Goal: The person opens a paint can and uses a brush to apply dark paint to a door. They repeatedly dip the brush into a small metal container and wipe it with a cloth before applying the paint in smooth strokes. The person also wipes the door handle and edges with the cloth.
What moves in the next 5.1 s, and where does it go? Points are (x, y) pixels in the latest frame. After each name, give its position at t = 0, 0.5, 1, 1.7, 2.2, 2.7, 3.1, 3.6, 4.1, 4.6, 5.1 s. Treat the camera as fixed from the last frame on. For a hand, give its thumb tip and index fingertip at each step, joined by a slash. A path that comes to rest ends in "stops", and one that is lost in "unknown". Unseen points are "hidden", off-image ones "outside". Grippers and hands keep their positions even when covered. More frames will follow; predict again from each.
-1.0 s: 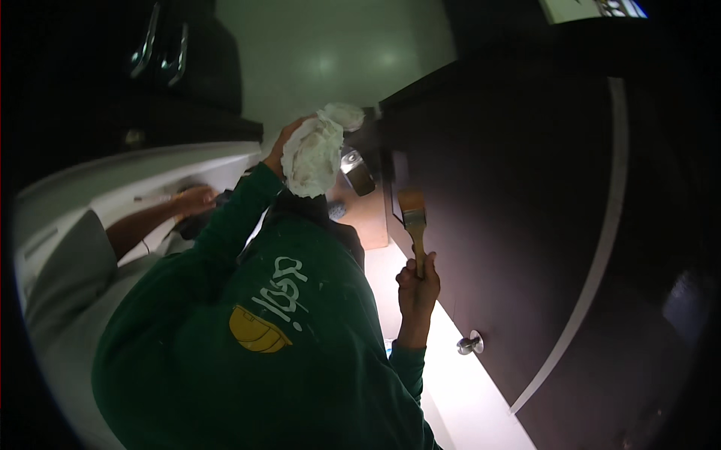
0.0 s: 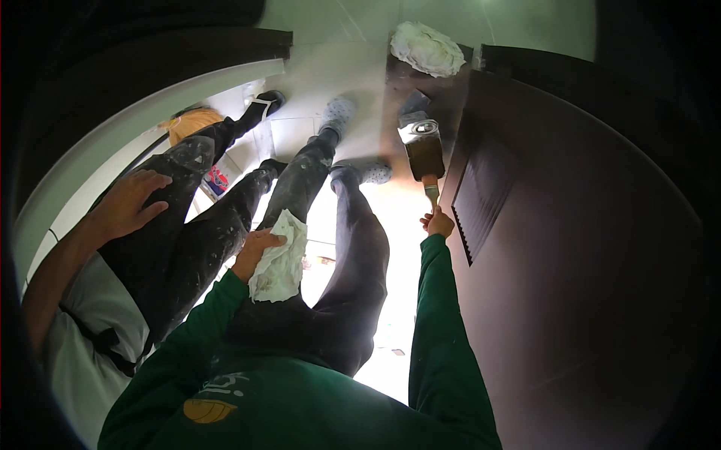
wooden-handled paintbrush: (431, 192) (428, 186) (447, 191) (435, 161) stops
white wiping cloth: (279, 259) (275, 254) (280, 256) (356, 223) (416, 310) (468, 369) outside hidden hidden outside outside
left hand: (281, 240)/(293, 239) (277, 232)/(288, 232) (284, 234)/(295, 235) (370, 201)/(366, 192) (451, 291)/(445, 274) (491, 356)/(511, 338) outside unknown
right hand: (437, 206)/(429, 211) (431, 204)/(435, 202) (435, 210)/(439, 209) (427, 210)/(424, 205) (424, 321)/(452, 292) (468, 407)/(489, 378) outside/(496, 442) (389, 417)/(397, 403) (388, 411)/(394, 401) (328, 398)/(331, 385) (287, 402)/(289, 391)

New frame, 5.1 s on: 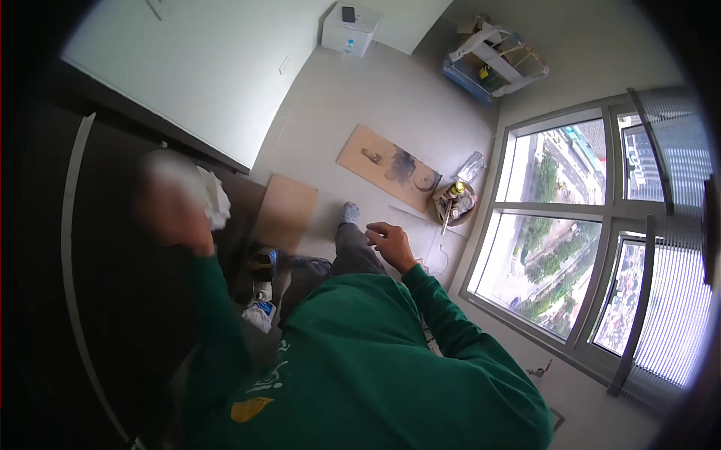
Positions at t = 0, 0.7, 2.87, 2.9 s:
white wiping cloth: (198, 191) (401, 128) (548, 71) (547, 70)
left hand: (176, 177)/(161, 167) (396, 106)/(395, 119) (461, 19)/(459, 21) (468, 22)/(465, 24)
right hand: (369, 231)/(368, 228) (408, 148)/(407, 132) (543, 65)/(551, 75) (543, 66)/(551, 75)

